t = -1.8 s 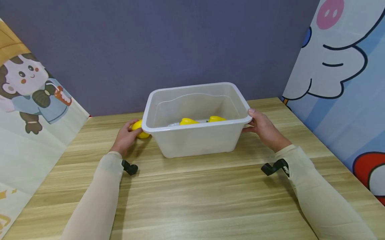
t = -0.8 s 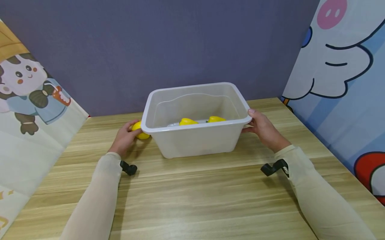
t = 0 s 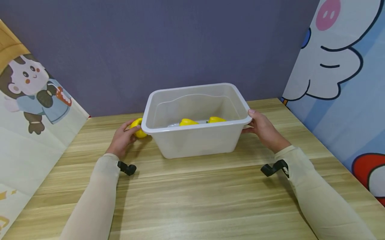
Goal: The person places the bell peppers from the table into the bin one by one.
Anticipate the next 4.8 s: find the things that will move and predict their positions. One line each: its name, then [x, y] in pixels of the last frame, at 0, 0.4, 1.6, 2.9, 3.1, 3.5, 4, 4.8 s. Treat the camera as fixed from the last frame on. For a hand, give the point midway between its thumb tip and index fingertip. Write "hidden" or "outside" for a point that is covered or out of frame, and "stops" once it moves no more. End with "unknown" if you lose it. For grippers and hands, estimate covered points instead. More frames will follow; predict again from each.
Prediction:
yellow bell pepper: [138, 128] [138, 126] [139, 120] [136, 114] [136, 111] [137, 109] [136, 105] [137, 99]
left hand: [137, 122] [134, 121] [133, 115] [131, 110] [131, 107] [131, 104] [129, 99] [130, 93]

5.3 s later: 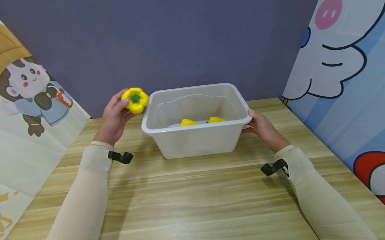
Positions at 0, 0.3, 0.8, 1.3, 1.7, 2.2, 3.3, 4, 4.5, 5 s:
yellow bell pepper: [135, 100] [137, 99] [143, 97] [150, 97] [154, 98] [156, 95] [163, 88] [169, 84] [175, 83] [177, 83]
left hand: [129, 93] [131, 91] [138, 90] [145, 89] [149, 88] [153, 87] [160, 79] [168, 75] [175, 74] [177, 75]

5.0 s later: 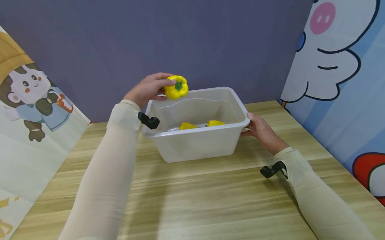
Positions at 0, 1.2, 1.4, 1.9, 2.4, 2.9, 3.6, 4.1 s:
yellow bell pepper: [176, 87] [196, 93] [196, 93] [196, 93] [192, 97] [192, 99] [192, 100] [190, 122]
left hand: [177, 79] [192, 85] [193, 86] [194, 87] [194, 91] [194, 94] [194, 96] [190, 91]

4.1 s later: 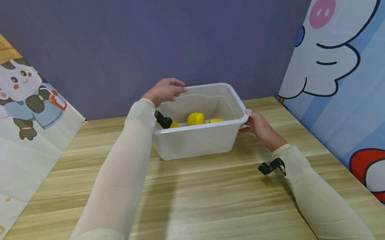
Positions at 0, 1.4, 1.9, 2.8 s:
left hand: [187, 87] [178, 77] [168, 75] [131, 85]

